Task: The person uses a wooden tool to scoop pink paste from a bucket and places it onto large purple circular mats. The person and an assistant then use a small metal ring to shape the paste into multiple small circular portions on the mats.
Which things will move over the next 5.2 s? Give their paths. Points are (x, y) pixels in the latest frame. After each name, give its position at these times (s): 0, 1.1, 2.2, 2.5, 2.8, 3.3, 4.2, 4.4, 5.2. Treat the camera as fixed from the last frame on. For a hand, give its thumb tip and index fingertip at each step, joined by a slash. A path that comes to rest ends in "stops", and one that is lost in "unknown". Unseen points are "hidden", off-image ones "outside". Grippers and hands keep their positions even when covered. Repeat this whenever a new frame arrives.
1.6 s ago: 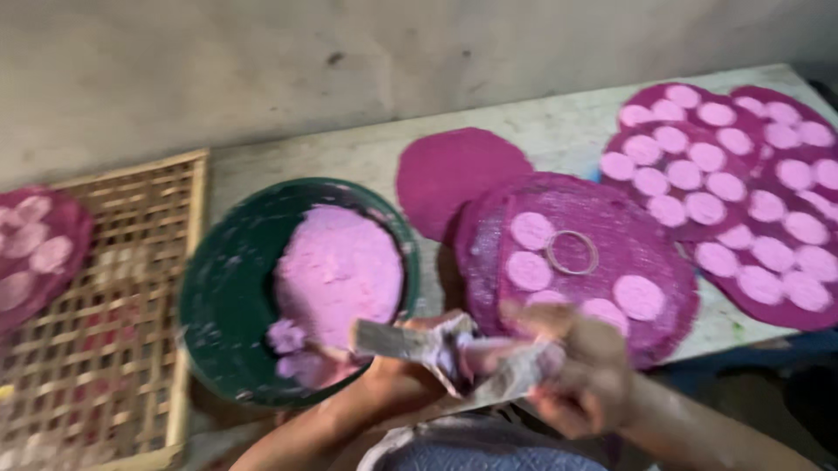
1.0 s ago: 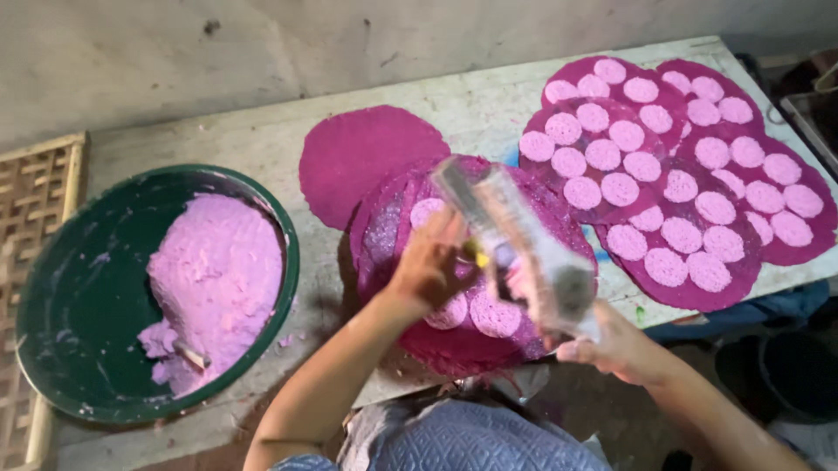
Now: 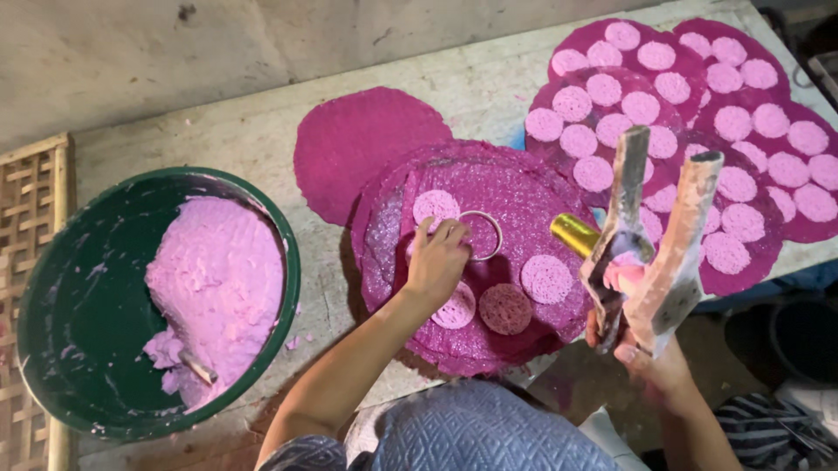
hand press with brass nozzle: (635, 262) (503, 245) (467, 227) (486, 227) (491, 227) (583, 199) (684, 239) (581, 237) (556, 208)
small metal ring: (478, 235) (469, 259) (469, 259) (469, 259) (469, 259) (481, 262) (534, 225) (533, 227) (528, 233)
left hand: (459, 259)/(464, 257) (395, 176)/(420, 181) (380, 165)/(398, 170) (393, 173)/(414, 174) (401, 169)/(418, 172) (472, 287)/(481, 219) (539, 214)/(529, 163) (524, 154)/(548, 140) (478, 158)/(486, 172)
right hand: (623, 352)/(601, 305) (561, 249)/(571, 306) (516, 242)/(538, 280) (531, 238)/(553, 279) (534, 241)/(553, 274) (629, 260)/(580, 261) (717, 303)/(649, 303) (632, 249)/(620, 295) (598, 213)/(603, 229)

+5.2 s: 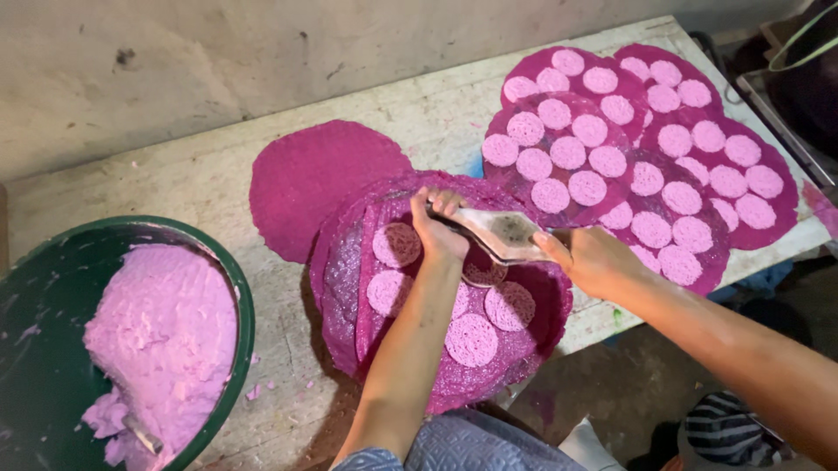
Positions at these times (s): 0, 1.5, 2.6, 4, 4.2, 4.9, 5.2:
hand press with brass nozzle: (500, 235) outside outside outside outside outside outside
wooden spatula: (143, 434) (143, 434) (86, 379) outside outside outside outside
left hand: (421, 188)/(430, 202) outside outside (11, 429)/outside outside outside outside
right hand: (539, 239)/(548, 253) outside (106, 365)/(105, 361) outside outside outside outside

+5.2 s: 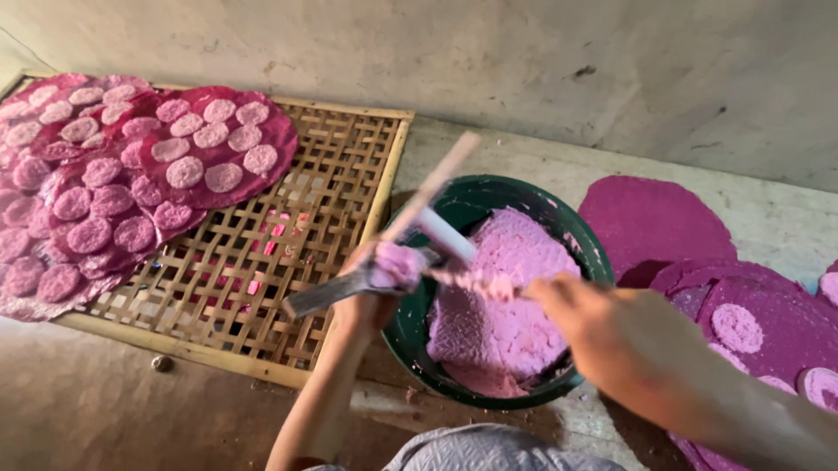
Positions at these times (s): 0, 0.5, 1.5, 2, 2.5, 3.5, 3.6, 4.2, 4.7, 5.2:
hand press with brass nozzle: (390, 255) (408, 232) (596, 317) outside outside outside outside outside outside outside
small metal ring: (824, 395) (824, 395) (824, 395) (824, 395) (824, 395) (824, 395) (824, 395) (830, 423) (830, 419) (784, 355)
wooden spatula: (482, 284) (485, 286) (470, 326) (463, 344) stops
purple mesh mat with paste rounds: (770, 353) (770, 353) (770, 353) (770, 353) (770, 353) (770, 353) (770, 353) (770, 353) (770, 353) (759, 422)
stack of round purple mats: (740, 360) (740, 360) (740, 360) (740, 360) (740, 360) (740, 360) (740, 360) (740, 360) (740, 360) (752, 426)
left hand: (417, 272)/(406, 246) (429, 244)/(391, 205) (538, 380)/(550, 358) outside outside outside outside outside outside (751, 310)/(719, 293)
right hand: (533, 307)/(508, 276) (508, 313)/(498, 289) (709, 306)/(673, 222) outside outside outside outside outside outside outside

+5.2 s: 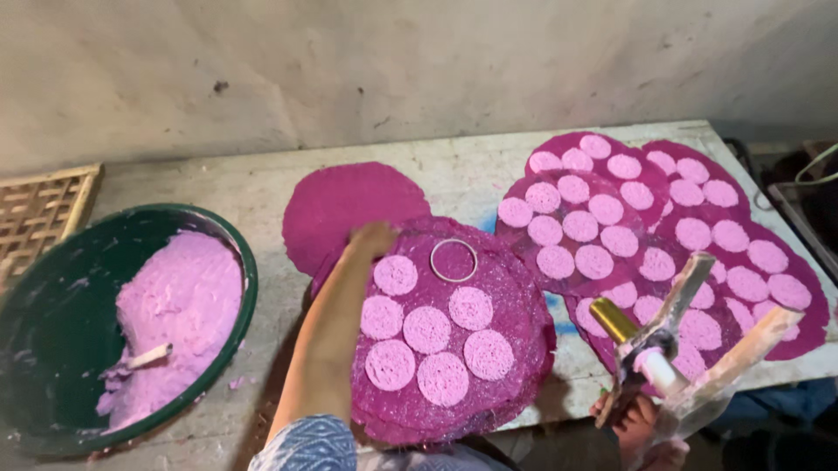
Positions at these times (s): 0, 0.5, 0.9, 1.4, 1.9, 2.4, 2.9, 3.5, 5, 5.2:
hand press with brass nozzle: (664, 362) (617, 329) (541, 318) (484, 326) (389, 294) (373, 295) (364, 278) (371, 281) (285, 200) (278, 211)
small metal ring: (453, 259) (453, 259) (453, 259) (351, 314) (335, 309) (335, 309) (335, 309) (335, 309) (234, 376) (240, 379)
purple mesh mat with paste rounds: (443, 324) (447, 307) (425, 311) (418, 301) stops
stack of round purple mats: (432, 330) (442, 331) (416, 330) (406, 324) stops
left hand: (409, 229)/(396, 223) (336, 310)/(328, 299) (351, 343)/(325, 282) (336, 323)/(332, 256) (249, 238)/(266, 225) (249, 242)/(267, 240) (243, 217)/(262, 220) (261, 221)/(277, 221) (262, 393)/(205, 331) (259, 395)/(218, 332)
right hand: (685, 417)/(611, 368) (635, 404)/(575, 347) (537, 397)/(497, 346) (483, 384)/(453, 349) (411, 292)/(428, 334) (374, 285)/(410, 339) (369, 285)/(395, 317) (386, 282)/(408, 318) (274, 228)/(292, 226) (279, 229)/(289, 227)

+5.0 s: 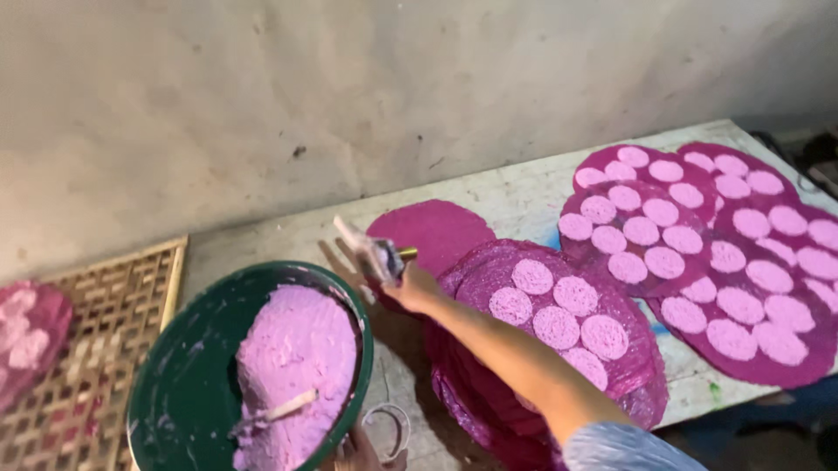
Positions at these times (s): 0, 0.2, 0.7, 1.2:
hand press with brass nozzle: (376, 256) (366, 268) (367, 280) (367, 280)
purple mesh mat with paste rounds: (553, 327) (553, 327) (534, 342) (550, 342)
left hand: (409, 446)/(352, 390) (400, 451)/(352, 391) (434, 373)/(434, 350) (470, 325)/(470, 307)
right hand: (388, 282)/(401, 277) (386, 283)/(392, 280) (603, 308)/(611, 291) (641, 325)/(643, 303)

